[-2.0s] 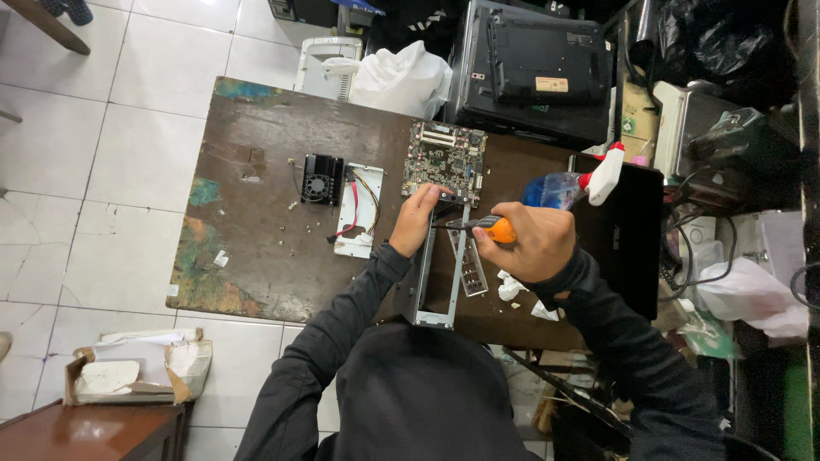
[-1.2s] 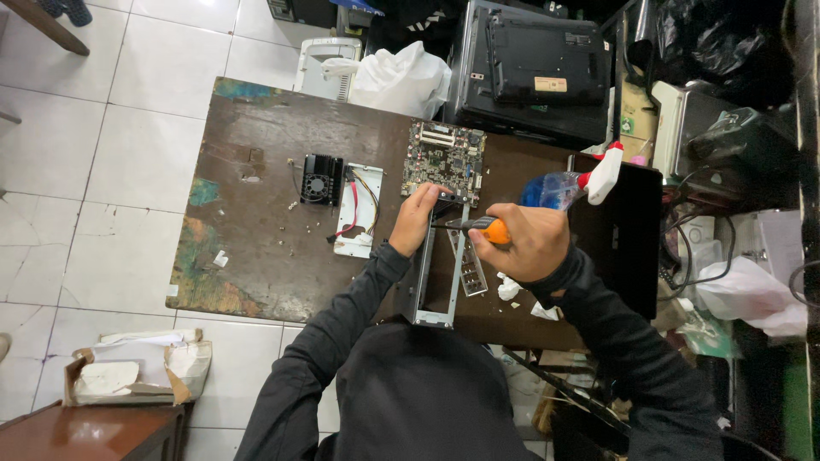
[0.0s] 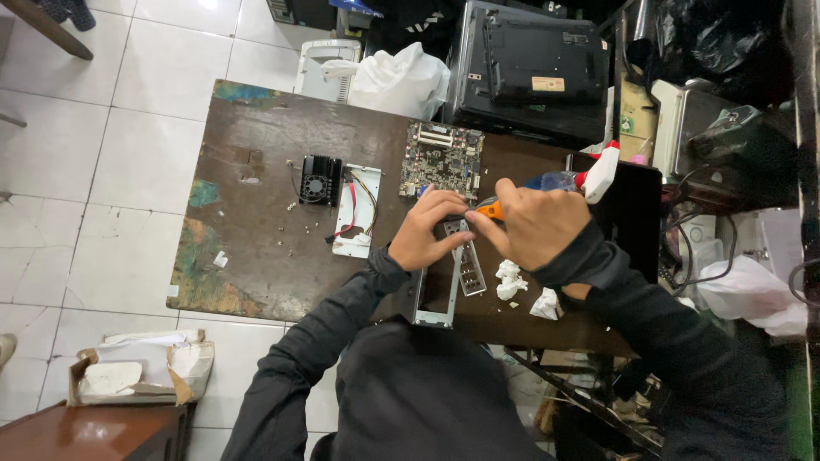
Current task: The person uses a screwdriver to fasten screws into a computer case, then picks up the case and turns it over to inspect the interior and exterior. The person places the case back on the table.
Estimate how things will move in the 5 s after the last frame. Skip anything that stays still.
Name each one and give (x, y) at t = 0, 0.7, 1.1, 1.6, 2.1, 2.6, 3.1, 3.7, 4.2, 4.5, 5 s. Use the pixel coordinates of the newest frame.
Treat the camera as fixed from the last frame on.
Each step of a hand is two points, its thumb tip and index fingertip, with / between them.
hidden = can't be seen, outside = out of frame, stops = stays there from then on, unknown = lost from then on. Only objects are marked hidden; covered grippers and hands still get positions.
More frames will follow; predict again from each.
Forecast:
long screwdriver with orange and black handle: (479, 213) (484, 204) (484, 205) (476, 196) (489, 202) (493, 202) (470, 201) (472, 204) (459, 209) (458, 208) hidden
left hand: (472, 236)/(468, 214) (485, 226)/(484, 194) (488, 221)/(483, 200) (486, 211)/(485, 182) (487, 218)/(479, 197) (486, 213)/(479, 192) (425, 206)/(437, 189) (436, 211)/(436, 192) stops
right hand: (476, 219)/(511, 208) (502, 218)/(520, 194) (475, 215)/(518, 199) (497, 208)/(497, 184) (484, 209)/(520, 197) (502, 209)/(493, 194) (484, 219)/(473, 196) (494, 225)/(493, 206) (476, 229)/(482, 228) (493, 216)/(473, 200) (474, 218)/(475, 210)

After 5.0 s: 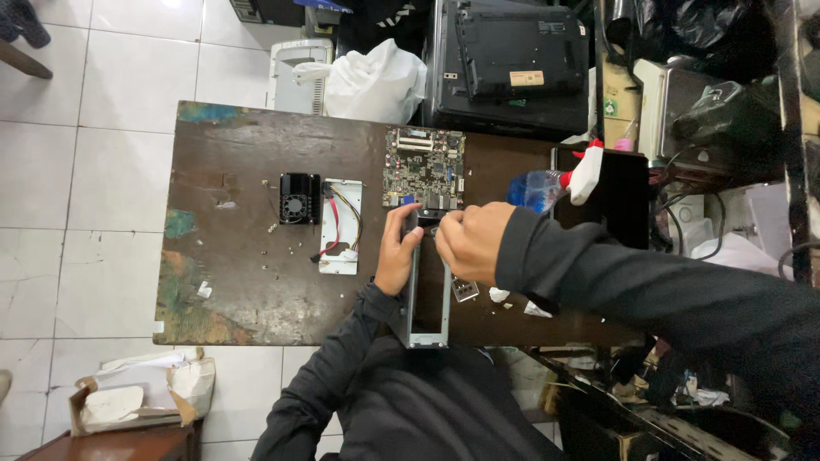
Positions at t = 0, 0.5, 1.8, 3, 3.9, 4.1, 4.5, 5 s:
right hand: (453, 242)/(454, 234) (441, 252)/(443, 245) (452, 256)/(456, 249) (448, 238)/(441, 228) (434, 227)/(436, 219) (448, 235)/(437, 220) (429, 254)/(434, 244) (459, 251)/(472, 232)

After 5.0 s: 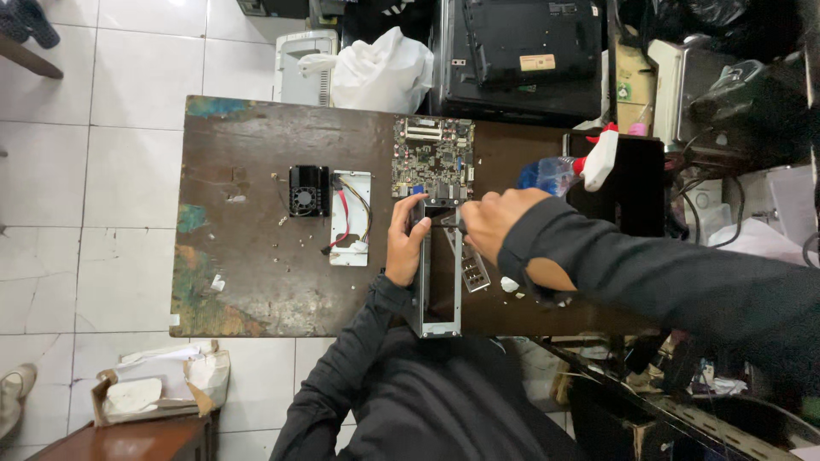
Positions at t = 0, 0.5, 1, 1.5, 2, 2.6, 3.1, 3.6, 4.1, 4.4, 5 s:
right hand: (470, 240)/(483, 220) (461, 247)/(461, 235) (465, 226)/(464, 219) (451, 239)/(458, 232) (451, 227)/(459, 218) (469, 214)/(476, 207) (466, 226)/(461, 216) (459, 246)/(462, 232) (452, 237)/(450, 228) (456, 248)/(454, 242) (462, 230)/(477, 210)

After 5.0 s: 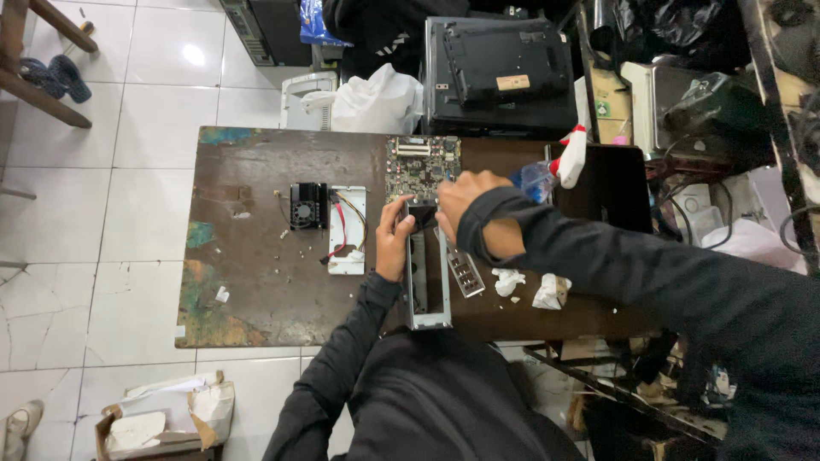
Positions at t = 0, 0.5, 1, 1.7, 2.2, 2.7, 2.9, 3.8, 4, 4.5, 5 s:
long screwdriver with orange and black handle: hidden (560, 220) (624, 269) (520, 276) (503, 284) (500, 294) (501, 292) (499, 289) (501, 293) (500, 290) (492, 288)
left hand: (414, 215)/(412, 194) (404, 228)/(389, 195) (393, 260)/(369, 224) (310, 290)/(310, 279) (283, 275)/(279, 256) (342, 289)/(343, 291) (313, 285)/(315, 277) (275, 243)/(269, 231) (281, 238)/(274, 228) (276, 237)/(276, 235) (303, 284)/(307, 282)
right hand: (443, 216)/(456, 198) (616, 235)/(611, 200) (699, 317)/(693, 306) (629, 296)/(589, 290) (608, 313)/(572, 303) (601, 327)/(566, 313) (600, 330)/(564, 313) (598, 326)/(564, 311) (600, 331)/(564, 317) (598, 324)/(560, 314) (582, 320)/(551, 310)

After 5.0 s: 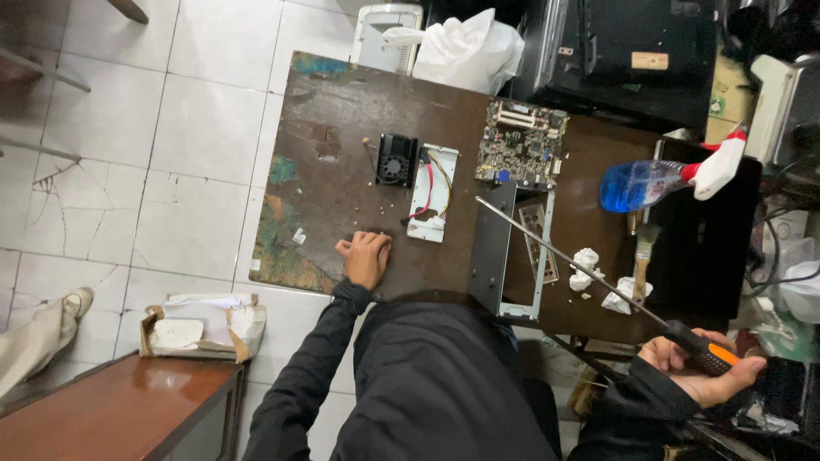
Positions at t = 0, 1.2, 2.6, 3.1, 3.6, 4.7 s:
long screwdriver with orange and black handle: (634, 305) (627, 311) (625, 312) (620, 323) (616, 333) (642, 349)
small metal screw: hidden hidden hidden (420, 246) (440, 262) (451, 271)
left hand: (388, 245)/(391, 243) (401, 253)/(404, 240) (385, 254)/(382, 248) (418, 249)/(418, 247) (434, 259)/(435, 256) (447, 272)/(449, 269)
right hand: (761, 371)/(705, 344) (753, 376)/(701, 350) (748, 373)/(705, 347) (739, 368)/(697, 353) (735, 366)/(703, 360) (767, 392)/(735, 375)

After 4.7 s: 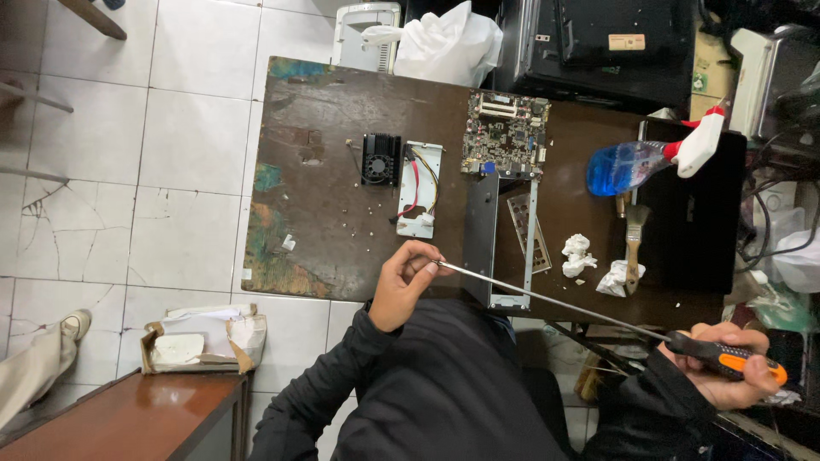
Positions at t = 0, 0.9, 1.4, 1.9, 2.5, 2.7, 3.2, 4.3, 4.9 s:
long screwdriver with orange and black handle: (634, 327) (675, 336) (666, 334) (650, 331) (597, 270) (585, 259) (564, 249) (560, 255) (556, 258)
small metal screw: (438, 262) (492, 253) hidden hidden hidden hidden hidden hidden hidden
left hand: (434, 264)/(436, 261) (469, 311)/(476, 304) (479, 325)/(486, 333) (483, 252)/(487, 226) (498, 256)/(505, 226) (498, 255)/(500, 221) stops
right hand: (759, 359)/(727, 346) (794, 367)/(797, 398) unknown

